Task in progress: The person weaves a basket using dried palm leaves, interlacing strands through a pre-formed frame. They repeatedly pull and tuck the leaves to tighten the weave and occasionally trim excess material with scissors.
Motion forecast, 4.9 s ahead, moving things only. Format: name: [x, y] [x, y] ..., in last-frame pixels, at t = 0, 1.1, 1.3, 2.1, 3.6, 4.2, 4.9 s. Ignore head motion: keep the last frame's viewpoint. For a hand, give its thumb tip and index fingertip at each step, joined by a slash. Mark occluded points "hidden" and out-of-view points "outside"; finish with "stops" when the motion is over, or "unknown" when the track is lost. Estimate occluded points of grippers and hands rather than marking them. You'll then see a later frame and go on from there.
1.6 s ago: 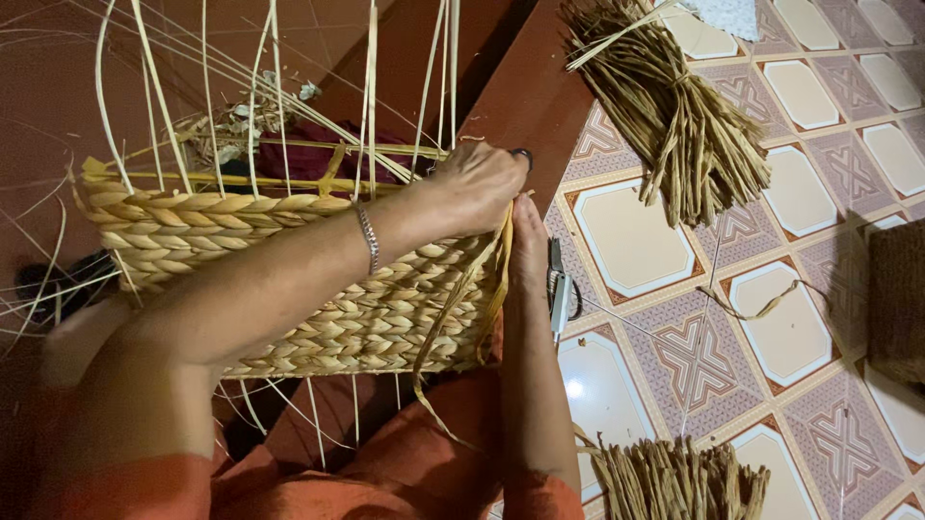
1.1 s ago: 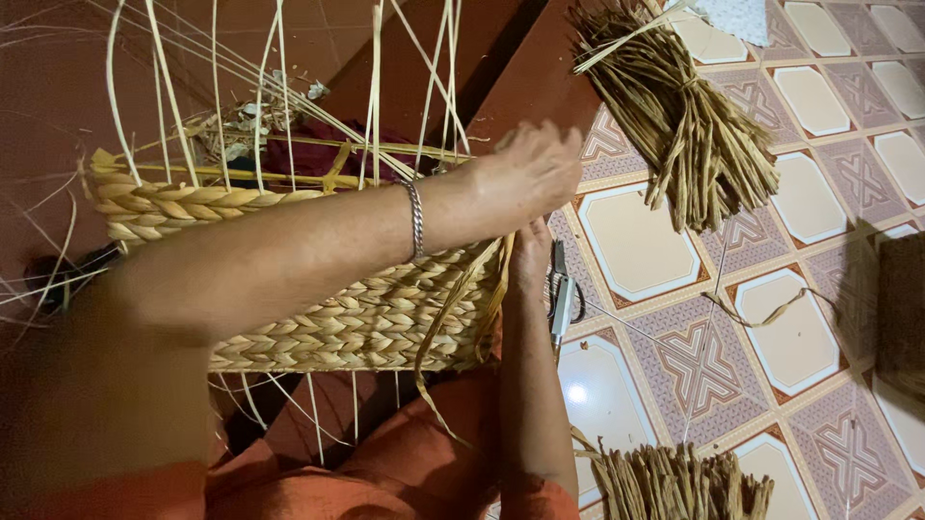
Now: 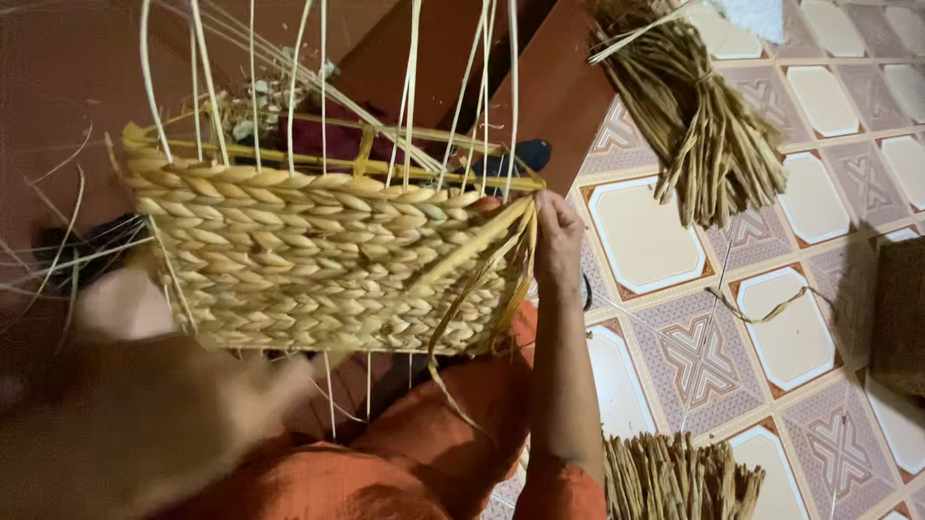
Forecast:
left hand: [273, 357]/[292, 349] [524, 203]/[522, 197] [499, 173]/[502, 165] [509, 254]/[507, 223] [329, 238]/[311, 266] [316, 238]/[308, 240] [338, 238]/[340, 217]
right hand: [543, 198]/[526, 197] [522, 209]/[523, 176] [521, 195]/[521, 175] [515, 184]/[525, 177] [521, 185]/[528, 185] [552, 188]/[556, 173] [533, 198]/[555, 183]

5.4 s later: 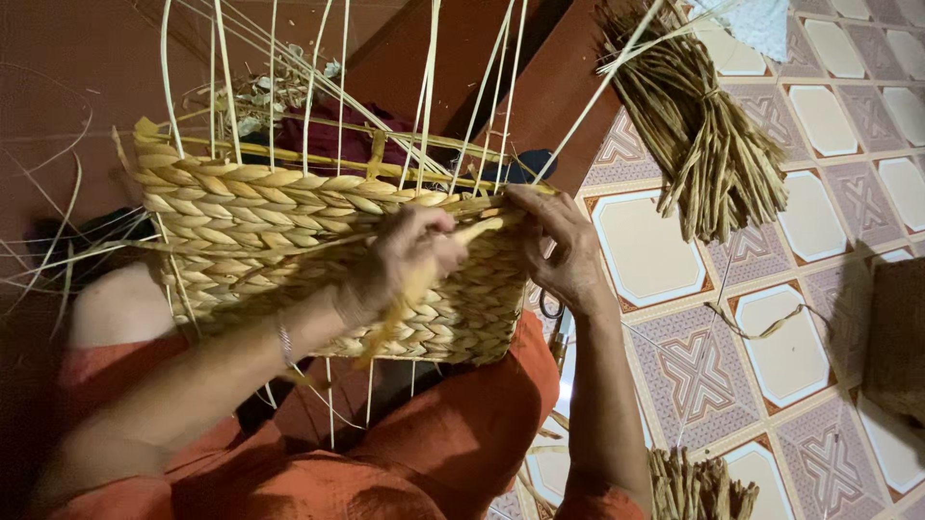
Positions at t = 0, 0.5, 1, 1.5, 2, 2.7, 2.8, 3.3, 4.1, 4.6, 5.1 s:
left hand: [463, 262]/[461, 255] [470, 185]/[482, 154] [476, 204]/[490, 216] [461, 221]/[473, 182] [358, 220]/[352, 232] [420, 297]/[399, 250] [440, 295]/[418, 239] [381, 163]/[391, 150] [429, 178]/[446, 205] [393, 172]/[423, 146] [366, 208]/[396, 193]
right hand: [525, 236]/[510, 184] [516, 197]/[523, 191] [513, 190]/[515, 186] [507, 198]/[494, 189] [505, 180]/[507, 189] [494, 181]/[493, 169] [504, 191]/[494, 176] [491, 185]/[496, 182] [496, 179]/[496, 172] [480, 198]/[480, 186] [490, 171]/[504, 168]

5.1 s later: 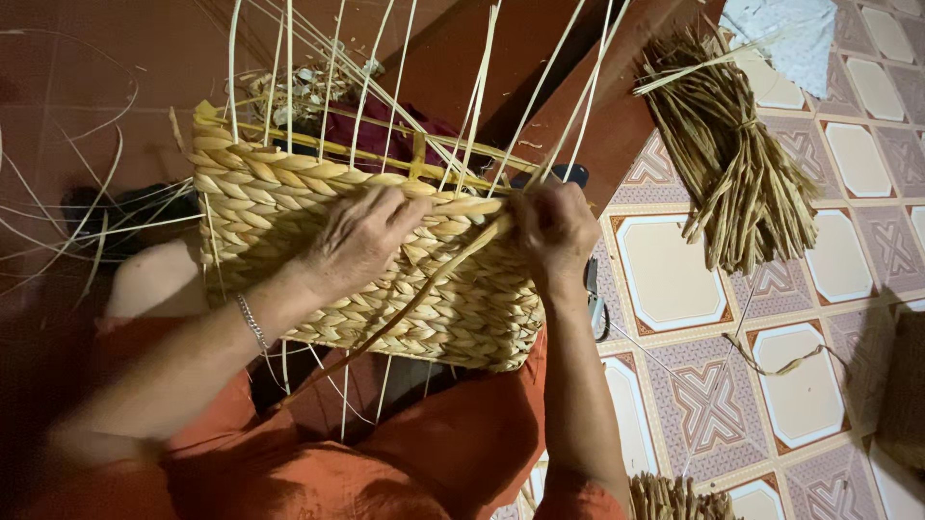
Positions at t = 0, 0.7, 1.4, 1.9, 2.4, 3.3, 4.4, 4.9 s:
left hand: [395, 211]/[426, 199] [451, 189]/[457, 172] [495, 174]/[497, 188] [435, 178]/[450, 144] [369, 205]/[366, 214] [190, 182]/[168, 195] [436, 188]/[449, 178] [485, 145]/[487, 136]
right hand: [521, 187]/[536, 185] [515, 203]/[511, 183] [535, 183]/[536, 182] [501, 202]/[501, 186] [516, 189]/[523, 180] [573, 206]/[585, 191] [485, 188]/[491, 188] [504, 187]/[507, 190]

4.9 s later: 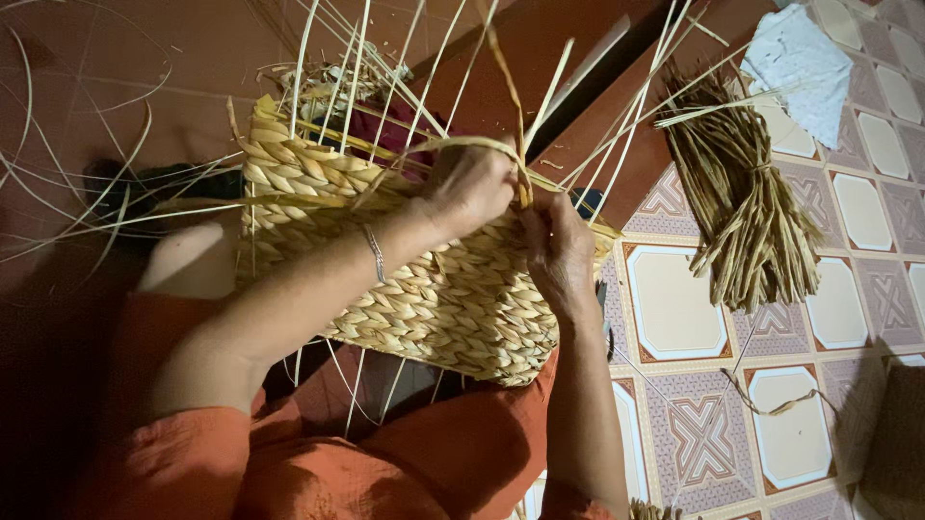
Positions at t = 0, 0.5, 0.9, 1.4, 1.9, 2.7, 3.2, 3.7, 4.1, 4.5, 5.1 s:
single dried leaf strand: hidden hidden hidden hidden hidden hidden hidden [602, 369] [465, 301] [227, 204] [368, 189]
left hand: [514, 167]/[517, 159] [520, 183]/[510, 182] [452, 188]/[467, 217] [448, 192]/[439, 191] [389, 201]/[373, 212] [334, 165]/[312, 169] [338, 164]/[317, 167] [347, 160]/[321, 139] [466, 264]/[459, 251] [214, 37]/[219, 32] [497, 208]/[491, 201]
right hand: [529, 210]/[533, 213] [532, 209]/[530, 202] [527, 192]/[528, 195] [500, 205]/[504, 207] [573, 251]/[572, 239] outside outside [600, 381]/[606, 376] [469, 285]/[470, 282] [527, 231]/[531, 208] [511, 233]/[512, 233]

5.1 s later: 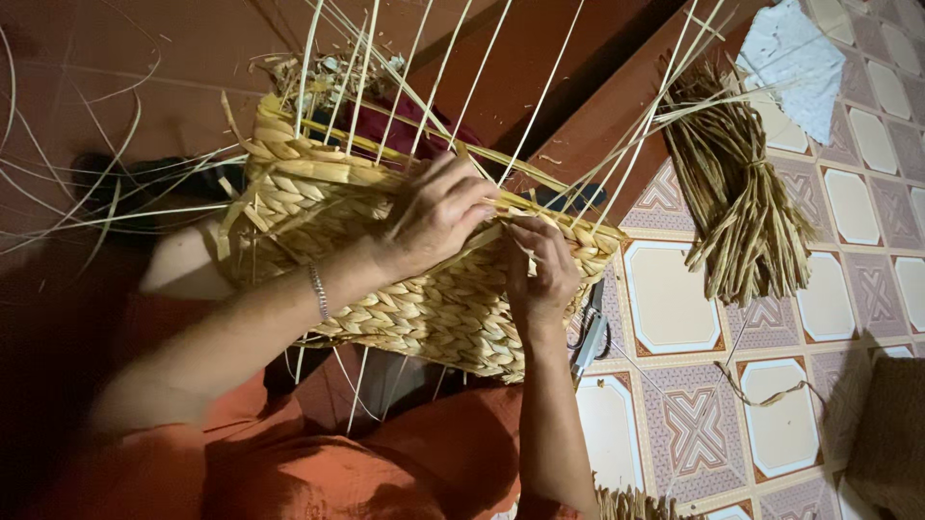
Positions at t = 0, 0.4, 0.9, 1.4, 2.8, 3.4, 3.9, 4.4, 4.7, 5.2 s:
single dried leaf strand: [369, 185] [366, 181] [374, 200] [399, 211] [404, 242] [398, 230] [321, 187] [382, 330] [435, 291] [389, 280]
left hand: [498, 205]/[492, 197] [497, 207]/[491, 213] [453, 267]/[470, 262] [474, 176]/[485, 150] [392, 192]/[374, 199] [364, 242]/[370, 212] [187, 149]/[170, 148] [334, 183]/[349, 178] [471, 215]/[480, 211] [449, 181]/[487, 160]
right hand: [512, 230]/[514, 230] [517, 218]/[512, 222] [499, 191]/[507, 182] [509, 200]/[506, 199] [499, 193]/[503, 199] [491, 190]/[488, 179] [476, 209]/[478, 196] [481, 229]/[482, 225] [482, 224]/[484, 224] [474, 234]/[477, 234]

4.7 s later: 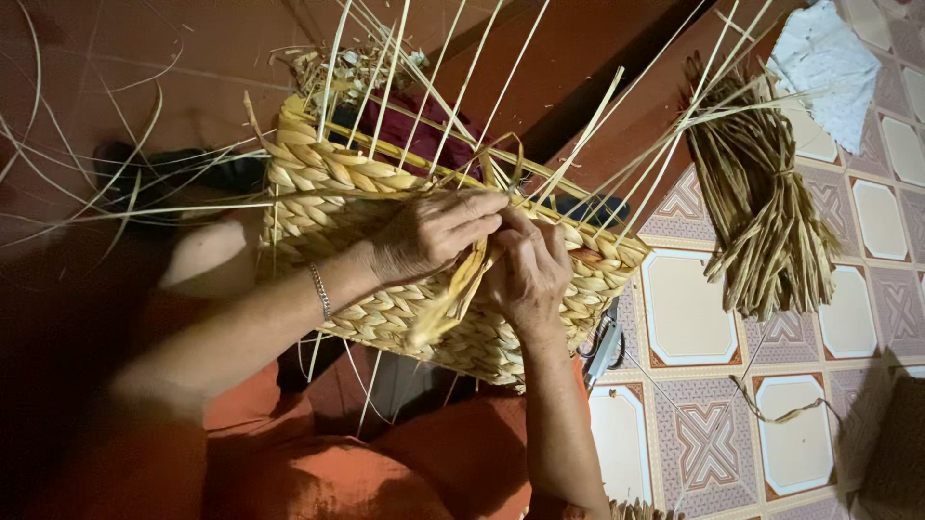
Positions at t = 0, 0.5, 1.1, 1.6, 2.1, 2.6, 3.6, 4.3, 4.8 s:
single dried leaf strand: [451, 296] [405, 282] [388, 275] [381, 264] [399, 265] [404, 263] hidden hidden hidden
left hand: [491, 221]/[500, 217] [469, 184]/[510, 164] [473, 176]/[460, 171] [459, 191]/[467, 190] [461, 189]/[460, 194] [458, 191]/[464, 191] [434, 148]/[442, 120] [421, 144]/[408, 127] [500, 206]/[495, 203]
right hand: [501, 230]/[504, 230] [493, 239]/[496, 239] [493, 243]/[496, 237] [479, 254]/[488, 226] [483, 256]/[489, 209] [471, 251]/[486, 207] [514, 217]/[519, 229] [633, 264]/[659, 260] [634, 258]/[638, 243]

